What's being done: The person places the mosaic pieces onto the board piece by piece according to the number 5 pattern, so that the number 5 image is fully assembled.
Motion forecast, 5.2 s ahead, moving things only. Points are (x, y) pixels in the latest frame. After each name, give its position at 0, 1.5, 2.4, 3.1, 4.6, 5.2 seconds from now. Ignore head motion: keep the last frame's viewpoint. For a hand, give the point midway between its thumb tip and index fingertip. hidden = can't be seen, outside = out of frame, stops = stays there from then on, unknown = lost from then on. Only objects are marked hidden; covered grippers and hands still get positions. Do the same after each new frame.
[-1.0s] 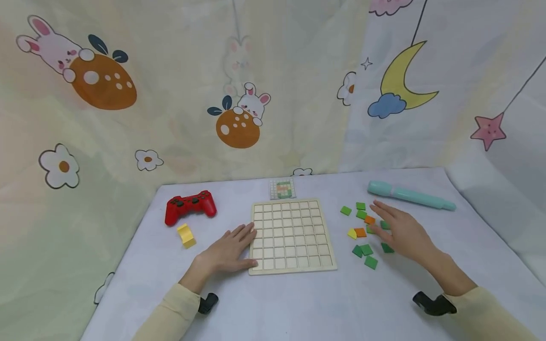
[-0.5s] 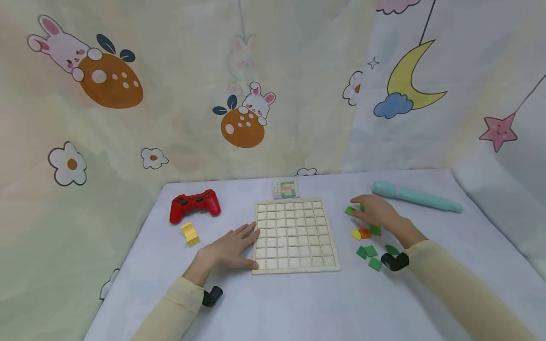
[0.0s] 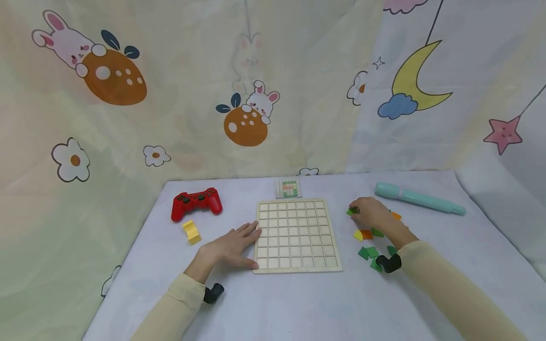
light green square tile: (352, 212) (311, 212) stops
light green square tile: (367, 207) (367, 207) (367, 207) (367, 207) (326, 205) (301, 211)
right hand: (353, 214) (312, 214) (317, 210) (371, 208) (330, 205) (303, 213)

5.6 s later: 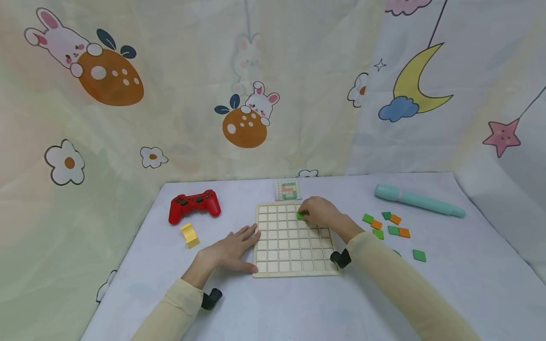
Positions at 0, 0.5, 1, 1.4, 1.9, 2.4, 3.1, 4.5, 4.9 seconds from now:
light green square tile: (368, 219) (368, 219) (368, 219) (368, 219) (368, 217) (327, 207) (291, 214) stops
right hand: (303, 218) (304, 216) (345, 208) (368, 216) (368, 218) (328, 209) (290, 218) (342, 207) (388, 213)

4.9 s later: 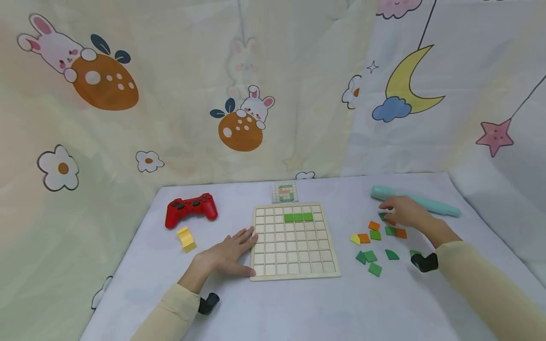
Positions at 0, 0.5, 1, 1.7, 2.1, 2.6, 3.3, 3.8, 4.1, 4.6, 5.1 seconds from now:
dark green quarter-circle tile: (382, 216) (383, 214) (376, 212) (361, 206) (327, 208) (326, 206) (329, 206) (296, 210) (281, 216) stops
right hand: (384, 214) (382, 218) (375, 217) (359, 211) (332, 207) (327, 209) (329, 207) (296, 214) (282, 220) stops

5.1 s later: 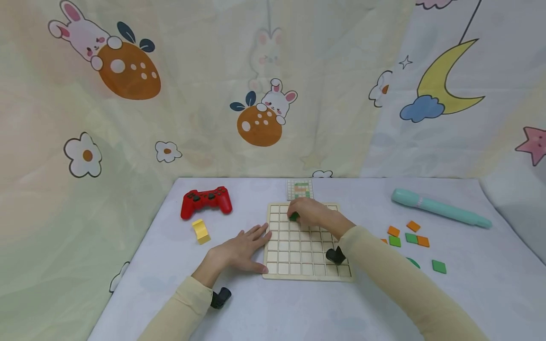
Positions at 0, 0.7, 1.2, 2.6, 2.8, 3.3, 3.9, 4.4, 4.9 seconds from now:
orange square tile: (414, 225) (414, 225) hidden (372, 213) (344, 214) (298, 223) stops
right hand: (294, 221) (299, 216) (370, 212) (371, 217) (345, 218) (297, 227) (294, 230) (294, 230) (309, 225)

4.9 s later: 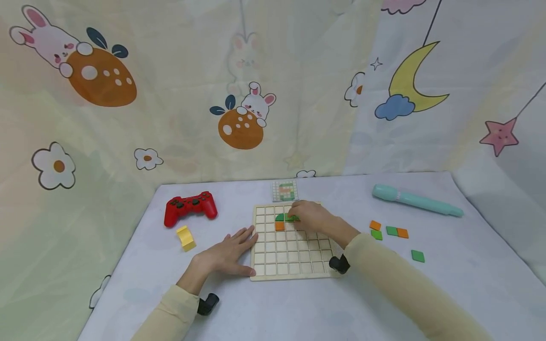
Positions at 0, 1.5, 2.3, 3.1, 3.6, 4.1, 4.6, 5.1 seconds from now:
orange square tile: (375, 224) (370, 221) (308, 222) (277, 233) stops
right hand: (294, 224) (372, 224) (308, 227) (275, 236) (279, 238) (285, 235) (340, 229) (358, 243)

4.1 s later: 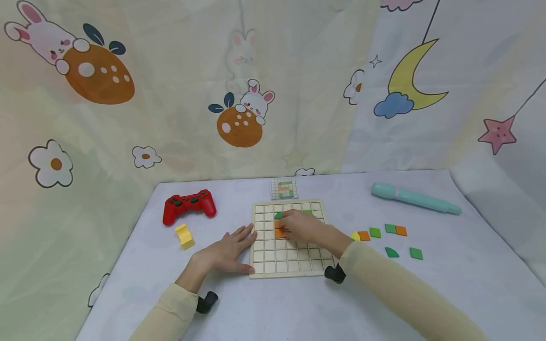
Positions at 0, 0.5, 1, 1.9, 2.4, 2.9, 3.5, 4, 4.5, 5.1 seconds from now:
orange square tile: (363, 236) (363, 236) (364, 235) (347, 225) (296, 229) (291, 232) stops
right hand: (284, 233) (339, 227) (357, 241) (345, 230) (293, 236) (287, 237) (287, 238) (301, 234) (372, 226) (405, 234)

